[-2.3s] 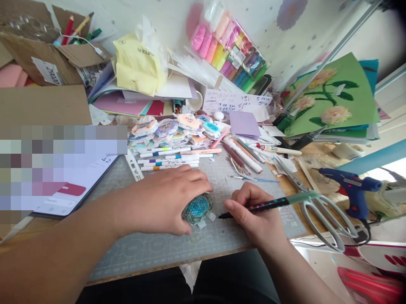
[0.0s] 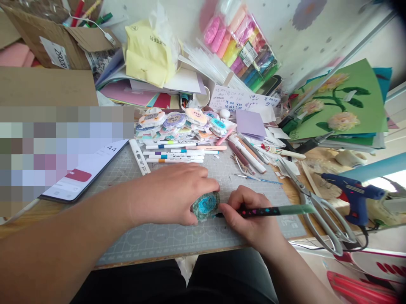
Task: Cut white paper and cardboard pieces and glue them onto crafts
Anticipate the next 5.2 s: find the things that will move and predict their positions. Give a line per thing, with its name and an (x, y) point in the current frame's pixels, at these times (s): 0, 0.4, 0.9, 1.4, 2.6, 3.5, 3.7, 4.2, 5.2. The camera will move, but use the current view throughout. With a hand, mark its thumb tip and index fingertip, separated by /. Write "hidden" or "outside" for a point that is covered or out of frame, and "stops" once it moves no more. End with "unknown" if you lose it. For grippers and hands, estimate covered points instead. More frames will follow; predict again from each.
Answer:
black brush pen with green end: (265, 211) (266, 211) (266, 209) (265, 211) (265, 209) (282, 232) (269, 239) (258, 240) (261, 234)
right hand: (221, 207)/(237, 219) (222, 205)/(238, 216) (223, 204)/(240, 216) (223, 204)/(240, 217) (222, 205)/(238, 216) (231, 212)/(242, 225) (224, 226)/(229, 236) (221, 223)/(230, 236) (225, 217)/(235, 233)

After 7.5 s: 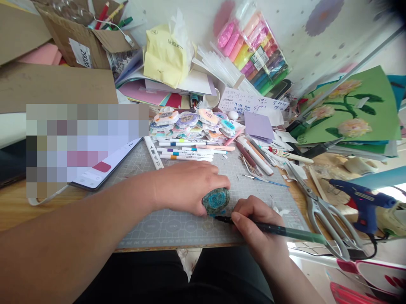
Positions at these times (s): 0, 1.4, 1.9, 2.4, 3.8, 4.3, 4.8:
blue-green turtle craft: (216, 200) (216, 198) (228, 185) (232, 178) (221, 190) stops
black brush pen with green end: (270, 229) (273, 229) (285, 212) (284, 195) (259, 230) (262, 227) (263, 226)
left hand: (205, 211)/(224, 195) (204, 215)/(224, 193) (235, 216)/(232, 171) (226, 170)/(224, 160) (212, 192)/(207, 184) stops
right hand: (233, 213)/(242, 229) (237, 214)/(246, 227) (259, 188)/(253, 182) (265, 174)/(256, 171) (227, 217)/(233, 222) (229, 216)/(235, 222) (231, 215)/(237, 222)

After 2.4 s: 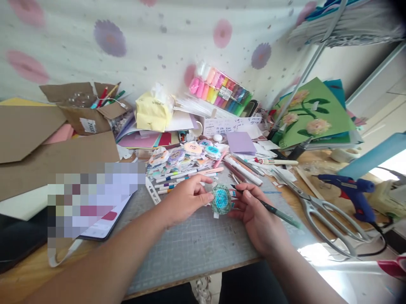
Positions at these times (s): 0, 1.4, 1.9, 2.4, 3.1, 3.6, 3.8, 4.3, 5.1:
blue-green turtle craft: (221, 199) (214, 213) (214, 213) (214, 214) (214, 214) (212, 210) (208, 218) (192, 240) (193, 246)
black brush pen with green end: (265, 205) (252, 244) (255, 241) (256, 239) (255, 238) (268, 232) (276, 225) (260, 228) (250, 244)
left hand: (214, 193)/(213, 184) (207, 216)/(202, 210) (206, 217)/(202, 209) (206, 217)/(202, 209) (206, 217)/(202, 209) (207, 213)/(203, 204) (208, 211)/(210, 206) (197, 231)/(209, 231) (199, 235)/(203, 242)
right hand: (245, 190)/(240, 188) (224, 238)/(230, 242) (226, 236)/(232, 241) (229, 235)/(234, 241) (227, 234)/(233, 240) (248, 228)/(252, 233) (259, 220)/(262, 226) (234, 229)/(240, 232) (224, 250)/(232, 256)

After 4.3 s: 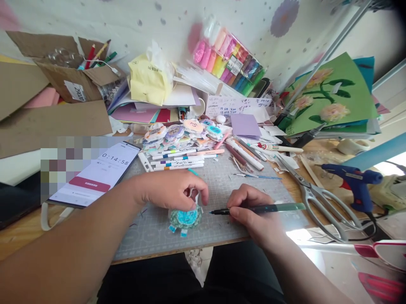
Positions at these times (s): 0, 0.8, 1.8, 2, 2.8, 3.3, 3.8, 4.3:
blue-green turtle craft: (186, 216) (187, 222) (187, 223) (186, 222) (187, 222) (204, 208) (207, 209) (204, 211)
black brush pen with green end: (258, 209) (245, 224) (246, 223) (245, 222) (246, 222) (259, 205) (237, 219) (235, 217)
left hand: (192, 209)/(204, 209) (193, 212)/(198, 219) (192, 211)/(198, 218) (192, 212)/(197, 218) (192, 212)/(197, 219) (208, 196)/(210, 184) (206, 190)/(205, 183) (196, 184)/(196, 175)
right hand: (230, 209)/(236, 212) (218, 227)/(226, 233) (219, 225)/(226, 231) (219, 224)/(227, 232) (221, 223)/(228, 230) (237, 192)/(229, 186) (222, 224)/(220, 201) (226, 227)/(221, 206)

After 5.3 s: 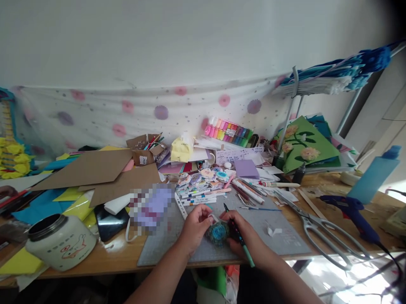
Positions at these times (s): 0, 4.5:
blue-green turtle craft: (218, 232) (193, 176)
black brush pen with green end: (239, 236) (264, 187)
left hand: (215, 217)/(211, 215) (217, 189)/(220, 184)
right hand: (235, 242)/(225, 223) (238, 229)/(229, 221)

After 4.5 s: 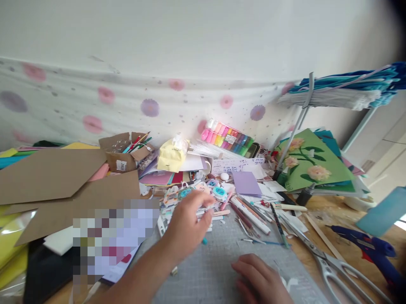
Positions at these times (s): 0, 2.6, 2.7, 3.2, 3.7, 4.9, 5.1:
white tissue sheet: (180, 143) (180, 143) (180, 143) (188, 188) (183, 215) (201, 205) (208, 219)
left hand: (217, 223)/(221, 215) (210, 235)/(219, 231) (212, 236)/(220, 233) (192, 208)/(210, 204) (186, 201)/(206, 209) (190, 197)/(189, 202) (202, 212)/(202, 217)

